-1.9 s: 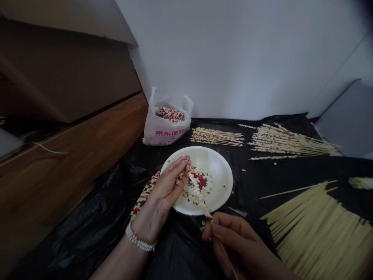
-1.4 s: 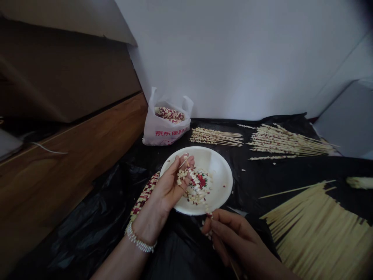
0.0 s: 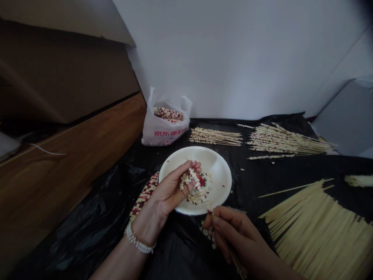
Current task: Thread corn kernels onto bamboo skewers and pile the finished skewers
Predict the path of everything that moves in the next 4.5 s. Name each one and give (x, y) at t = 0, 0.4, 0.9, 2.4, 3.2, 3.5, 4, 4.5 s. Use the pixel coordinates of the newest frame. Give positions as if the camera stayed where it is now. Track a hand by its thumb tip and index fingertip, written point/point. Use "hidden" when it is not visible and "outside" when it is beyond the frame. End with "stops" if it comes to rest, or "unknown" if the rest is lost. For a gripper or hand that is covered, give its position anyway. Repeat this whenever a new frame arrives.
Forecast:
left hand: (191, 163)/(195, 162) (192, 178)/(192, 158) (181, 162)/(188, 158) (184, 162)/(189, 157) (186, 167)/(188, 159) (181, 161)/(184, 157) (191, 174)/(189, 156) (184, 164)/(185, 157)
right hand: (209, 215)/(205, 230) (212, 207)/(208, 223) (209, 214)/(205, 231) (208, 216)/(204, 232) stops

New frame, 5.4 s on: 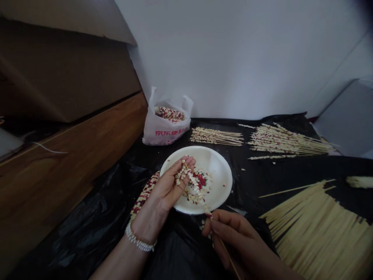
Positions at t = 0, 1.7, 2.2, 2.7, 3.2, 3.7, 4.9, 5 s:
bamboo skewer threaded with corn kernels: (209, 215) (209, 214) (209, 214) (210, 212) (213, 208) (212, 210) (209, 214) (209, 214)
right hand: (208, 218)/(204, 236) (208, 218)/(205, 236) (206, 219)/(203, 235) (209, 217)/(205, 233) (212, 210)/(208, 224) (210, 214)/(206, 231) (209, 218)/(206, 236) (210, 219)/(206, 237)

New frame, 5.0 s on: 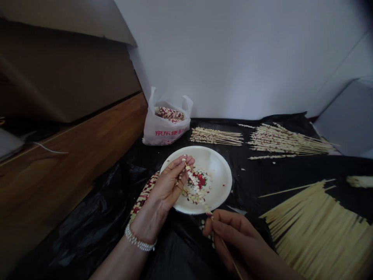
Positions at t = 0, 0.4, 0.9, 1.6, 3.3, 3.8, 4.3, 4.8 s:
left hand: (186, 164)/(186, 157) (186, 164)/(186, 157) (181, 159)/(186, 157) (182, 160)/(184, 155) (183, 162)/(180, 151) (182, 160)/(183, 155) stops

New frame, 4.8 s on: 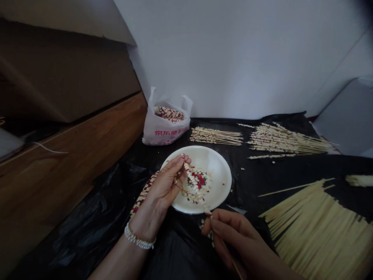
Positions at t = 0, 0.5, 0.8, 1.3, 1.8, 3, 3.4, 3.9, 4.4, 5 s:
left hand: (183, 161)/(184, 155) (183, 159)/(187, 154) (183, 160)/(186, 154) (186, 160)/(190, 157) (182, 165)/(189, 157) (182, 164)/(181, 154) (187, 170)/(186, 156) (178, 164)/(186, 155) (179, 160)/(182, 155) (180, 160)/(181, 154)

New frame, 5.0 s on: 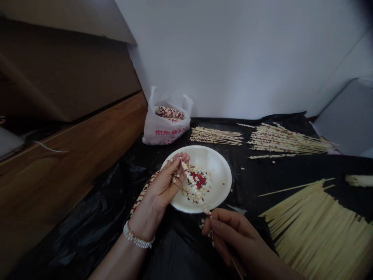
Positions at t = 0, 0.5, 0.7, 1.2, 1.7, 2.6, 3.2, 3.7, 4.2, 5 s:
left hand: (180, 160)/(181, 154) (182, 160)/(181, 154) (182, 161)/(182, 154) (183, 161)/(182, 154) (178, 155)/(187, 155) (185, 160)/(188, 157) (184, 165)/(185, 155) stops
right hand: (206, 218)/(205, 237) (206, 216)/(204, 234) (207, 215)/(204, 233) (206, 219)/(203, 237) (207, 216)/(204, 235) (207, 216)/(203, 232) (209, 213)/(205, 229) (206, 219)/(205, 236) stops

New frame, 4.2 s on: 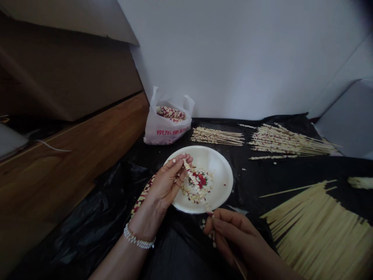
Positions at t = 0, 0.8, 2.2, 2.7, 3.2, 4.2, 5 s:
bamboo skewer threaded with corn kernels: (210, 212) (210, 212) (209, 212) (209, 213) (209, 212) (207, 212) (218, 193)
handful of red and white corn kernels: (178, 177) (178, 177) (180, 175) (179, 176) (182, 175) (186, 177) (205, 178)
left hand: (183, 162)/(185, 155) (184, 162)/(184, 156) (183, 160)/(185, 156) (184, 160)/(185, 157) (179, 156)/(187, 156) (180, 161)/(182, 163) (201, 161)/(206, 161)
right hand: (210, 217)/(206, 234) (209, 216)/(206, 235) (209, 219)/(205, 237) (208, 218)/(204, 234) (207, 218)/(204, 232) (206, 212)/(204, 228) (220, 192)/(211, 202)

